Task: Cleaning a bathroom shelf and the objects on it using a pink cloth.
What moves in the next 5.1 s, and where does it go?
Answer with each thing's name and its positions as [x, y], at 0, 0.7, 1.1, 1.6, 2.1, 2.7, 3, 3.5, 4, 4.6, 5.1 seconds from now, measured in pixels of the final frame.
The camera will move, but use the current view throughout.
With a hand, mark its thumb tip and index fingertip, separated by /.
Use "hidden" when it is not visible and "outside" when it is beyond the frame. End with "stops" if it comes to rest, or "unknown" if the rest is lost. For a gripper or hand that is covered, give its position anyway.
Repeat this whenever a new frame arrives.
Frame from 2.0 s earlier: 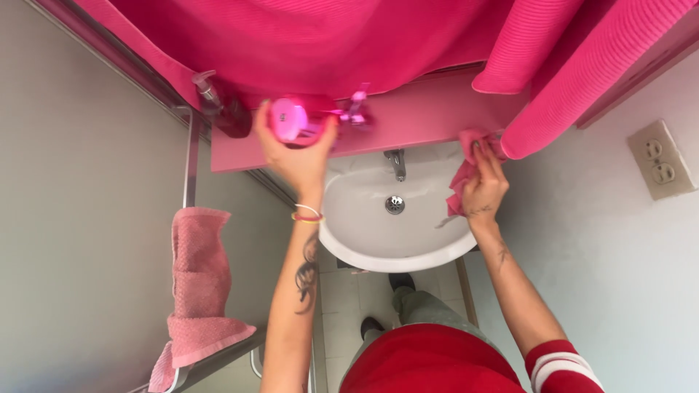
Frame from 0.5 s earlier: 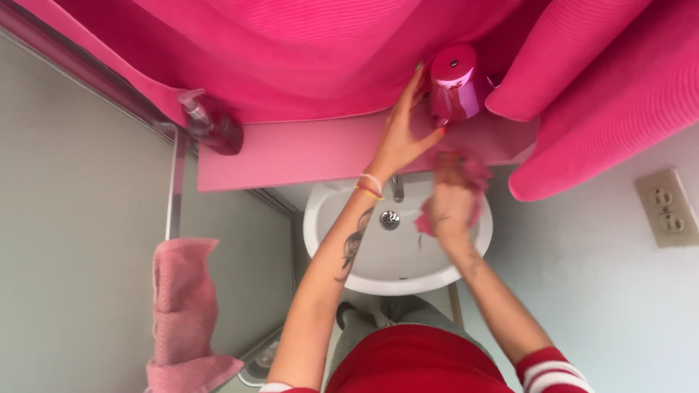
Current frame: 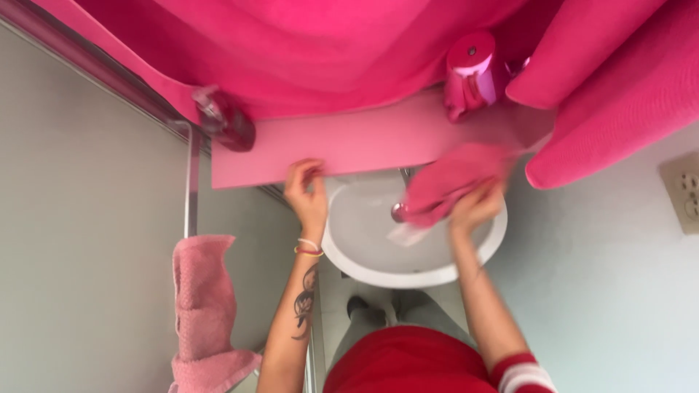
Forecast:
pink cleaning cloth: [450, 183] [280, 200] [362, 193] [365, 165] [376, 153] [337, 159] [391, 146] [407, 155] [371, 146] [343, 156] [361, 144]
large hot pink ribbed towel: [339, 52] [339, 52] [339, 52] [339, 52] [307, 44] [314, 39] [312, 36] [301, 27] [311, 31] [312, 34] [282, 23]
left hand: [315, 173]/[318, 163] [272, 250]/[268, 241] [297, 196]/[300, 182] [327, 145]/[329, 115] [294, 128]/[302, 99] [292, 131]/[298, 105] [291, 135]/[298, 107] [290, 129]/[293, 104] [290, 131]/[294, 107] [283, 144]/[281, 115] [242, 168]/[217, 155]
right hand: [475, 172]/[494, 153] [289, 203]/[302, 173] [371, 195]/[367, 171] [357, 190]/[344, 165] [395, 129]/[416, 92] [287, 145]/[293, 121] [350, 145]/[344, 126] [376, 129]/[393, 113] [374, 132]/[377, 112] [315, 152]/[302, 128] [323, 137]/[320, 125]

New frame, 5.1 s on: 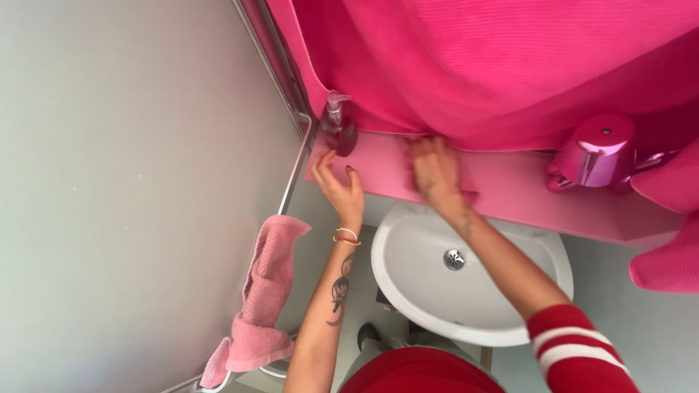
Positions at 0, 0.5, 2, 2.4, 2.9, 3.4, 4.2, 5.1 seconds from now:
pink cleaning cloth: [453, 178] [432, 166] [425, 145] [413, 128] [456, 161] [409, 182] [358, 98] [330, 87]
soap pump bottle: [340, 126] [344, 125] [302, 210] [309, 210] [346, 170] [357, 130] [360, 126] [360, 126]
large hot pink ribbed towel: [491, 68] [491, 68] [491, 68] [491, 68] [491, 68] [491, 68] [491, 68] [430, 22]
left hand: [349, 167]/[334, 149] [365, 139]/[325, 120] [336, 210]/[302, 203] [346, 209]/[311, 197] [374, 170]/[342, 153] [370, 155]/[341, 129] [379, 150]/[372, 130] [379, 95]/[348, 54]
right hand: [419, 161]/[419, 149] [402, 155]/[395, 136] [379, 151]/[374, 138] [368, 141]/[358, 128] [441, 142]/[425, 145] [413, 169]/[401, 149] [324, 102]/[316, 74] [340, 119]/[336, 95]

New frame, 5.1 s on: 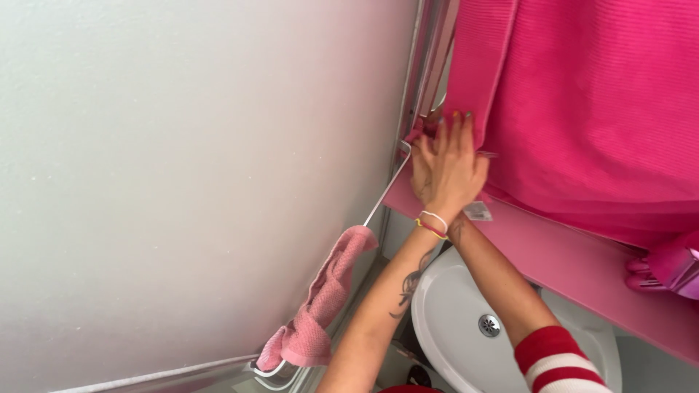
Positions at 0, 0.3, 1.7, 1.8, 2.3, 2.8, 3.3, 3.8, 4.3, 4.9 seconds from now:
pink cleaning cloth: [422, 131] [406, 175] [447, 58] [440, 68] [490, 63] [489, 9] [425, 132] [424, 82] [473, 102] [470, 116]
large hot pink ribbed towel: [579, 115] [573, 112] [615, 156] stops
left hand: [481, 156]/[467, 112] [491, 155]/[477, 104] [374, 228]/[377, 208] [373, 228]/[378, 208] [386, 203]/[396, 179] [384, 192]/[395, 170] [374, 227]/[385, 211] [373, 225]/[385, 216] [371, 215]/[381, 204] [381, 216]/[394, 202]
right hand: [420, 162]/[423, 140] [412, 175]/[406, 155] [440, 85]/[442, 60] [433, 93]/[436, 69] outside outside [419, 154]/[419, 129] [426, 115]/[426, 77] [439, 78]/[445, 46] [438, 95]/[444, 68]

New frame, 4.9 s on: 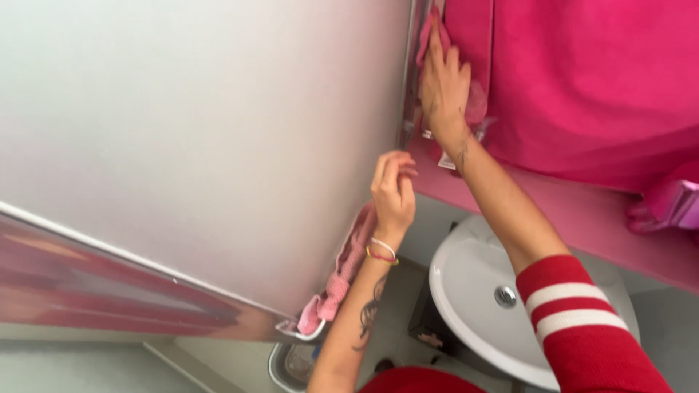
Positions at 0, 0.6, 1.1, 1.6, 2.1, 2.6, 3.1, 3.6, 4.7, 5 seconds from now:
pink cleaning cloth: [464, 87] [453, 81] [427, 101] [428, 95] [433, 163] [423, 158] [458, 183] outside outside outside
large hot pink ribbed towel: [579, 90] [579, 90] [579, 90] [579, 90] [579, 90] [579, 90] [579, 90] [579, 90] outside outside
left hand: [401, 174]/[411, 160] [402, 179]/[412, 168] [399, 177]/[408, 166] [411, 171]/[407, 143] [409, 166]/[411, 143] [407, 170]/[411, 151] [439, 183]/[448, 167] outside outside outside
right hand: [434, 72]/[437, 47] [431, 83]/[434, 62] [428, 124]/[425, 95] [430, 113]/[424, 85] [416, 152]/[412, 141] [419, 176]/[424, 150] [460, 204]/[472, 172] outside outside outside

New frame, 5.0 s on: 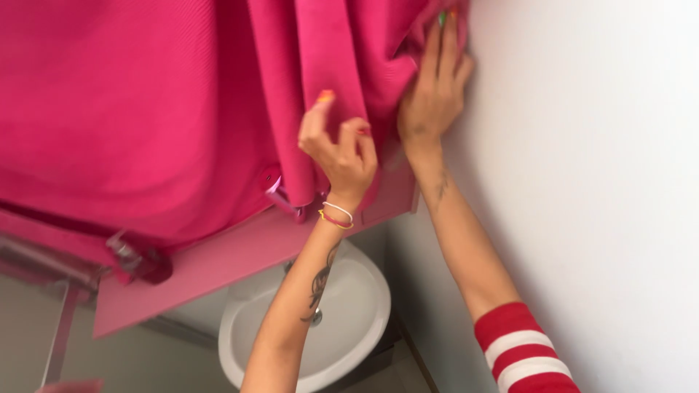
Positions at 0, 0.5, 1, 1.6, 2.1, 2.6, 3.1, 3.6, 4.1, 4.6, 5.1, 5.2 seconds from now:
pink cleaning cloth: [437, 38] [425, 48] [414, 63] [419, 24] outside [428, 92] [429, 181] [422, 214] [419, 257] [415, 229] [415, 252] [414, 250]
large hot pink ribbed towel: [208, 115] [214, 105] [181, 76] [173, 67] [168, 57] [227, 212] stops
left hand: [358, 131]/[360, 120] [397, 9]/outside outside outside outside [409, 93]/[420, 50] [404, 204]/[413, 174] [379, 248]/[385, 218] [371, 274]/[375, 243] [370, 292]/[367, 259] stops
right hand: [427, 74]/[436, 26] [431, 79]/[432, 32] [426, 86]/[428, 37] [417, 66]/[430, 0] outside [423, 126]/[430, 89] [430, 201]/[435, 169] [425, 232]/[427, 199] [425, 249]/[421, 226] [422, 235]/[424, 206] [426, 243]/[430, 219] [424, 245]/[430, 219]

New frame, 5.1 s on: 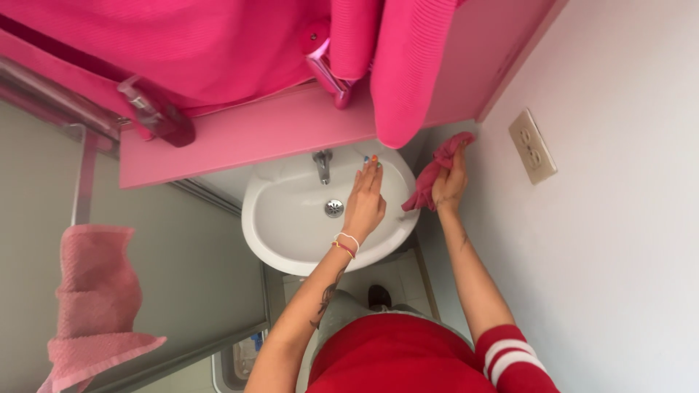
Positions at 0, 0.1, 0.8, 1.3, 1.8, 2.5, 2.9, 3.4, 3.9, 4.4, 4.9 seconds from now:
pink cleaning cloth: [435, 169] [435, 167] [489, 67] [464, 57] [461, 52] [463, 48] [452, 63] [442, 65] [431, 58] [424, 80] [455, 21]
large hot pink ribbed towel: [246, 52] [246, 52] outside outside outside outside outside outside outside outside outside
left hand: [375, 197]/[377, 164] [381, 193]/[384, 161] outside outside [379, 13]/outside [388, 7]/outside [386, 3]/outside [379, 2]/outside [385, 2]/outside [375, 0]/outside [385, 29]/outside
right hand: [449, 162]/[463, 136] [447, 163]/[462, 137] [482, 96]/[509, 56] [447, 73]/[445, 42] [429, 68]/[436, 29] [443, 71]/[440, 22] [438, 86]/[433, 37] [430, 90]/[429, 46] [424, 85]/[419, 33] [416, 99]/[419, 53] [424, 46]/outside

